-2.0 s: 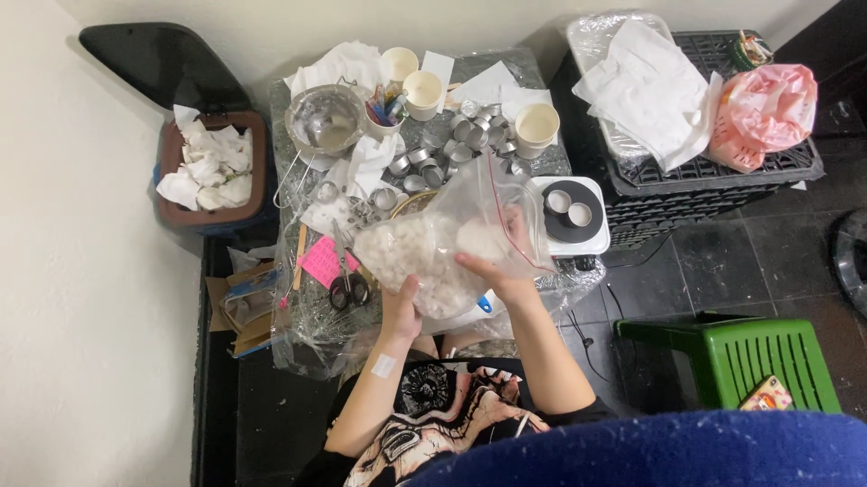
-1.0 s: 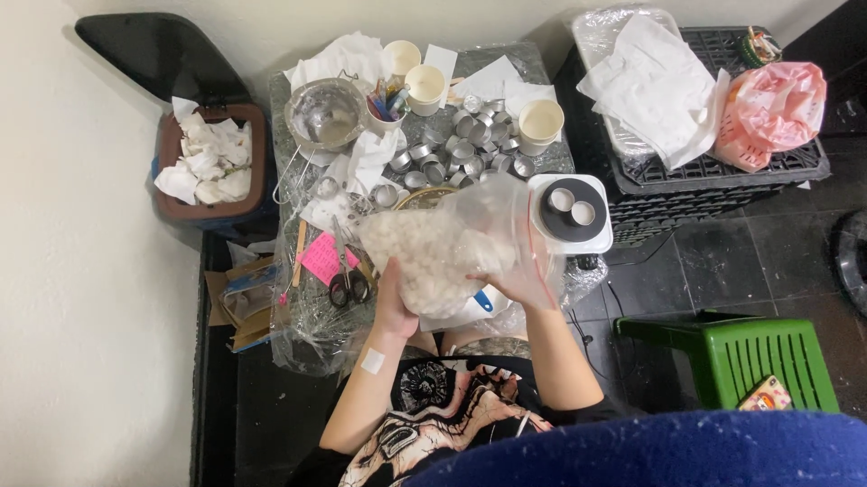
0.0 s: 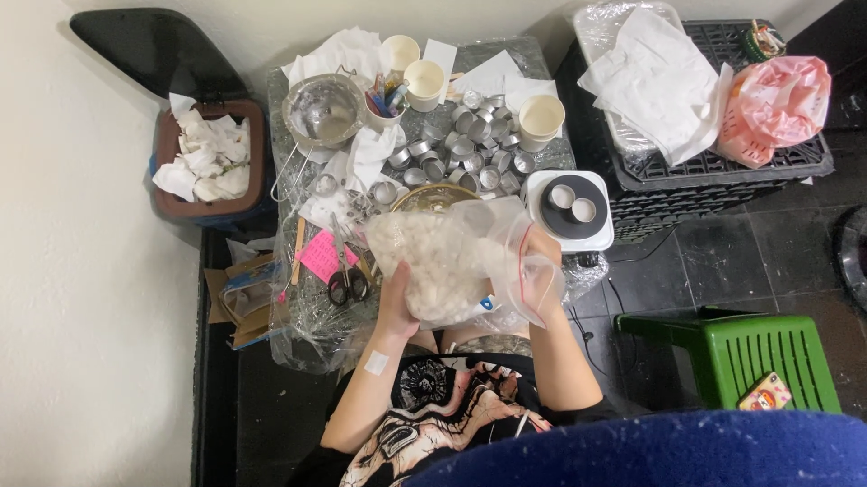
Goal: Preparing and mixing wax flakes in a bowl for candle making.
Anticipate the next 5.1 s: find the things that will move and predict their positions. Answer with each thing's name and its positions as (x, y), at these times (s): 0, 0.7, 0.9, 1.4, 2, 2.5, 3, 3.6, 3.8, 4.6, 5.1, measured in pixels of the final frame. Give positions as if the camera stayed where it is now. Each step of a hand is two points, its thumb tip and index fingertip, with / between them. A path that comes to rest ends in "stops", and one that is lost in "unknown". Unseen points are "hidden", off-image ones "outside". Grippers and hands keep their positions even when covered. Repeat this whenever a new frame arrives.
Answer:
clear zip bag of white wax flakes: (458, 257) (456, 258) (457, 265) (455, 258) (439, 255) (442, 253) (447, 258) (449, 255) (453, 254) (469, 260) (467, 262)
left hand: (404, 264)/(415, 243) (410, 271)/(409, 246) (412, 273)/(410, 246) (402, 262)/(410, 245) (375, 264)/(396, 244) (380, 263)/(407, 238) (393, 272)/(418, 247) (387, 262)/(414, 241) (388, 257)/(418, 240) (405, 261)/(433, 245) (418, 262)/(438, 249)
right hand: (488, 259)/(501, 238) (472, 283)/(481, 235) (474, 285)/(479, 249) (476, 277)/(486, 231) (545, 269)/(523, 247) (527, 270)/(530, 225) (495, 281)/(503, 246) (503, 257)/(506, 224) (519, 253)/(506, 222) (491, 289)/(490, 258) (489, 278)/(498, 273)

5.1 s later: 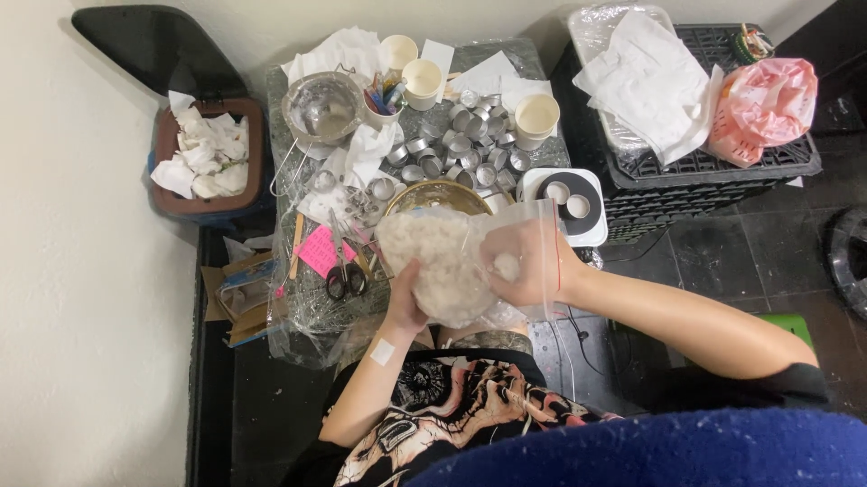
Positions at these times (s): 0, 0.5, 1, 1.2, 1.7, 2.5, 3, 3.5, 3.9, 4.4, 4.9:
left hand: (415, 260)/(435, 247) (396, 255)/(431, 239) (399, 257)/(430, 242) (406, 259)/(434, 245) stops
right hand: (487, 275)/(496, 269) (503, 286)/(476, 243) (494, 254)/(485, 223) (483, 266)/(491, 248) (494, 274)/(468, 226) (483, 265)/(482, 246) (495, 293)/(492, 248) (494, 261)/(477, 233) (480, 266)/(468, 236) (483, 263)/(480, 232) (466, 267)/(474, 240)

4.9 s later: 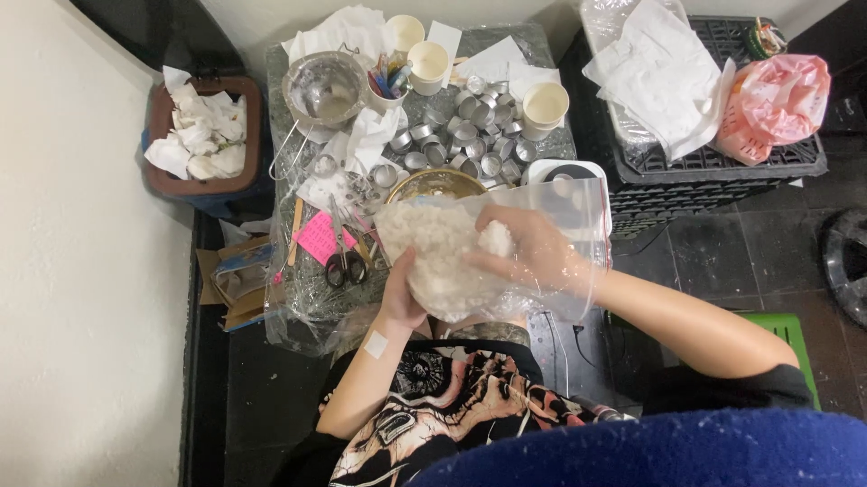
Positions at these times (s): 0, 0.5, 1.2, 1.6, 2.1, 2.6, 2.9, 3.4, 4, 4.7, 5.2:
right hand: (471, 261)/(481, 234) (495, 259)/(490, 222) (489, 266)/(476, 213) (480, 262)/(483, 246) (495, 260)/(483, 236) (490, 255)/(496, 238) (486, 249)/(475, 226) (494, 255)/(484, 225) (488, 258)/(477, 221) (484, 248)/(488, 220) (486, 261)/(488, 236)

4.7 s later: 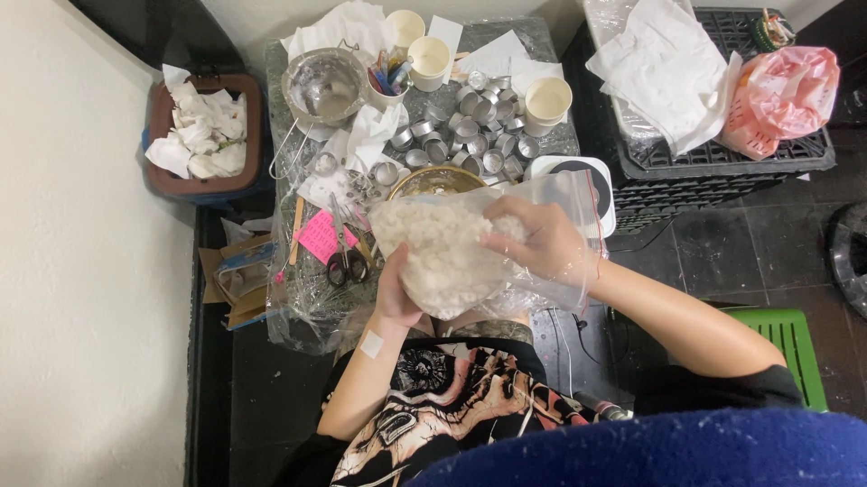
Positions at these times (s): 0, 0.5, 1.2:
right hand: (484, 245)/(489, 217) (486, 258)/(488, 233) (491, 275)/(483, 244)

